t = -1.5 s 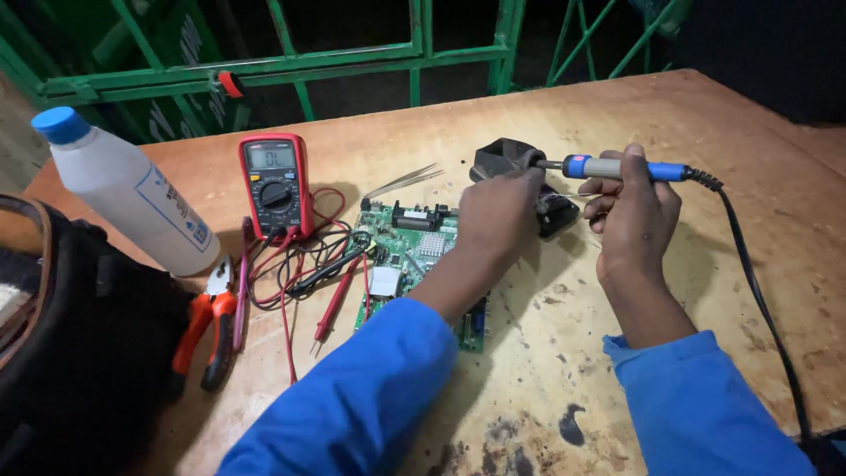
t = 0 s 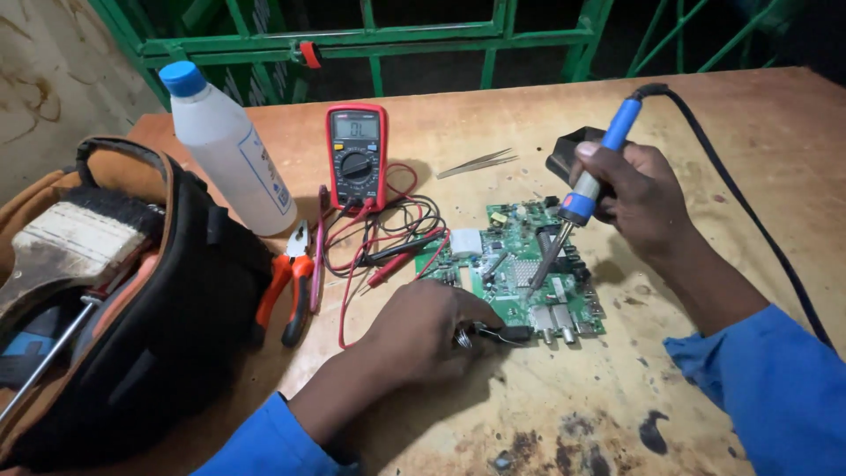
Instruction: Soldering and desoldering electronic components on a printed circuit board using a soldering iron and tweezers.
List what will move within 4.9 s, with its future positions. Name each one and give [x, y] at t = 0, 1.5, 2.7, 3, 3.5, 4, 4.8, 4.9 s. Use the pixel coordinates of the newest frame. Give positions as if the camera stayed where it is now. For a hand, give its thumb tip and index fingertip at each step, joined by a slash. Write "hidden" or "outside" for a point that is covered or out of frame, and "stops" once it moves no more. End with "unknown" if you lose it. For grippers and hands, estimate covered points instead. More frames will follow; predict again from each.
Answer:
blue soldering iron: [586, 193] [552, 205] stops
coil of solder wire: [468, 335] [485, 262] stops
left hand: [488, 347]/[505, 325] [512, 272]/[504, 270] [506, 270]/[504, 276] [505, 269]/[502, 276] [505, 273]/[504, 277] [507, 274]/[507, 278] stops
right hand: [578, 145]/[570, 180] [532, 163]/[549, 195] [537, 165]/[544, 196] [534, 168]/[547, 198] [534, 167]/[547, 199] [535, 167]/[545, 201] [537, 164]/[548, 194] [536, 166]/[553, 198]

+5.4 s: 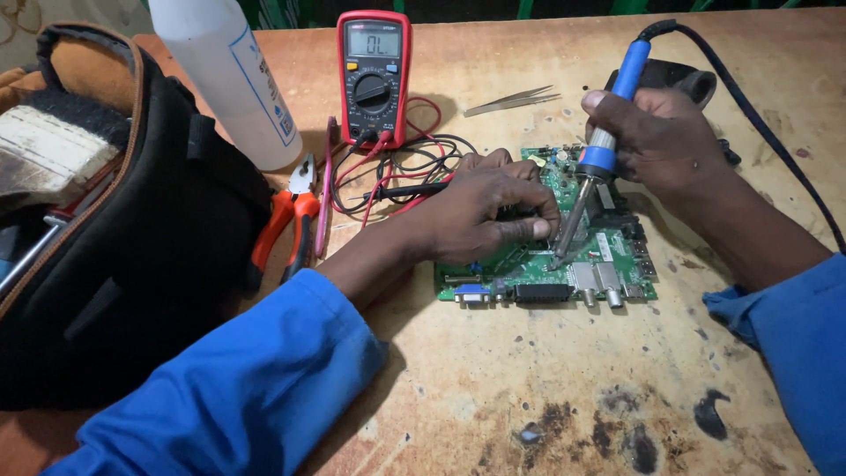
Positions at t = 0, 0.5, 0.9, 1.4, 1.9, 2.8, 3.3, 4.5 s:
coil of solder wire: [522, 212] [518, 210] [519, 206] [517, 207] [515, 212] [514, 215] [515, 204] [507, 202]
left hand: [551, 230]/[551, 234] [546, 220]/[541, 228] [545, 216]/[539, 225] [548, 221]/[544, 227] [549, 228]/[542, 238] [553, 240]/[544, 242] [543, 213]/[535, 221] [525, 214]/[525, 220]

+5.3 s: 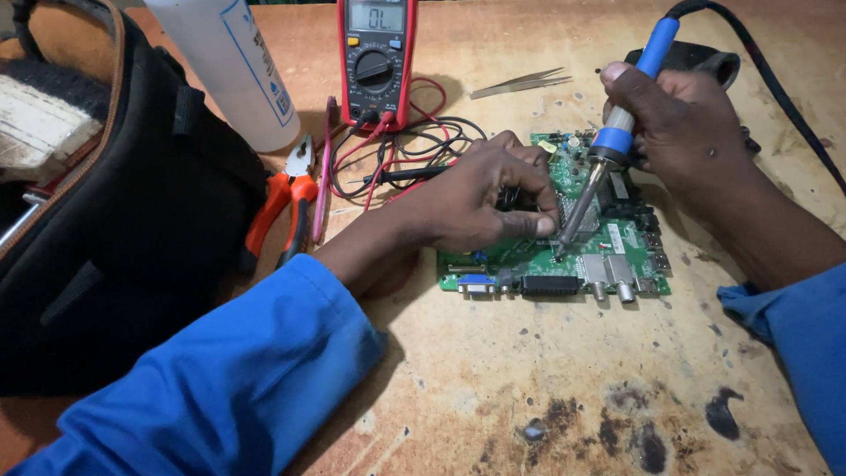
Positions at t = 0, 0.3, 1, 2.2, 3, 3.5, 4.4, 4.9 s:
coil of solder wire: [514, 198] [525, 204] [517, 196] [522, 196] [518, 192] [517, 197] [512, 185] [527, 123]
left hand: [558, 229]/[545, 231] [554, 215]/[543, 217] [552, 224]/[541, 220] [544, 209]/[544, 215] [543, 201]/[536, 209] [552, 217]/[546, 222] [550, 197]/[550, 206] [557, 135]/[568, 128]

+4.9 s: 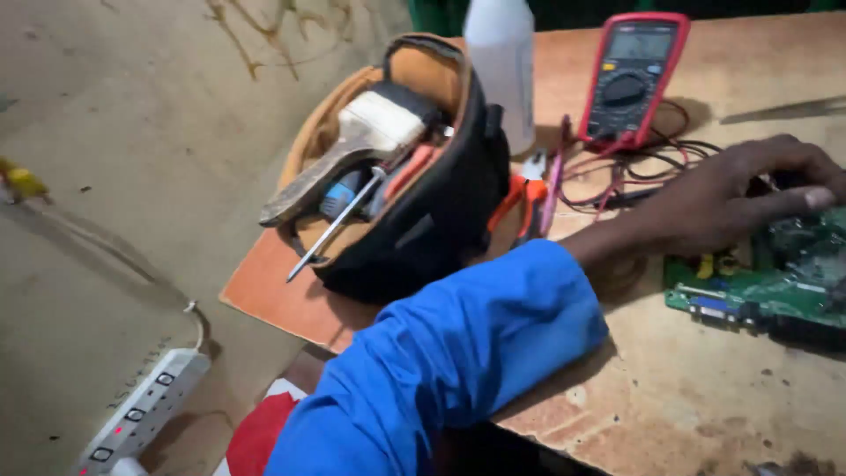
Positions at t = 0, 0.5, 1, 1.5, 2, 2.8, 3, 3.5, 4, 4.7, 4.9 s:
metal tweezers: [783, 111] [783, 111] [783, 111] [783, 111] [759, 133] [741, 125] [725, 126] [756, 110] [762, 230] [767, 235] [773, 238]
coil of solder wire: [769, 181] [680, 144] hidden hidden hidden hidden hidden hidden hidden hidden hidden
left hand: [811, 201]/[825, 196] [731, 148]/[740, 149] [643, 105]/[645, 110] [651, 132]/[649, 128] [712, 134]/[721, 110] [680, 122]/[704, 113] [667, 119]/[692, 109] [691, 93]/[707, 91] [767, 186]/[732, 192] [768, 234]/[750, 221] [774, 236]/[750, 227]

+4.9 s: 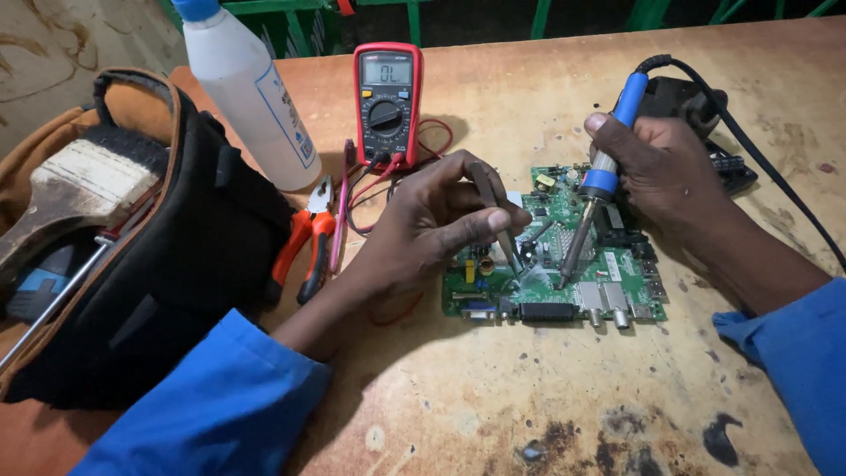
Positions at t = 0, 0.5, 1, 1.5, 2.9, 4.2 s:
metal tweezers: [498, 225] [500, 235] [502, 247] [502, 262] [507, 275] [507, 279]
left hand: [508, 220]/[497, 213] [516, 241]/[501, 228] [523, 263]/[519, 252] [518, 283]/[504, 262] [510, 286]/[508, 283] [503, 290]/[507, 284]

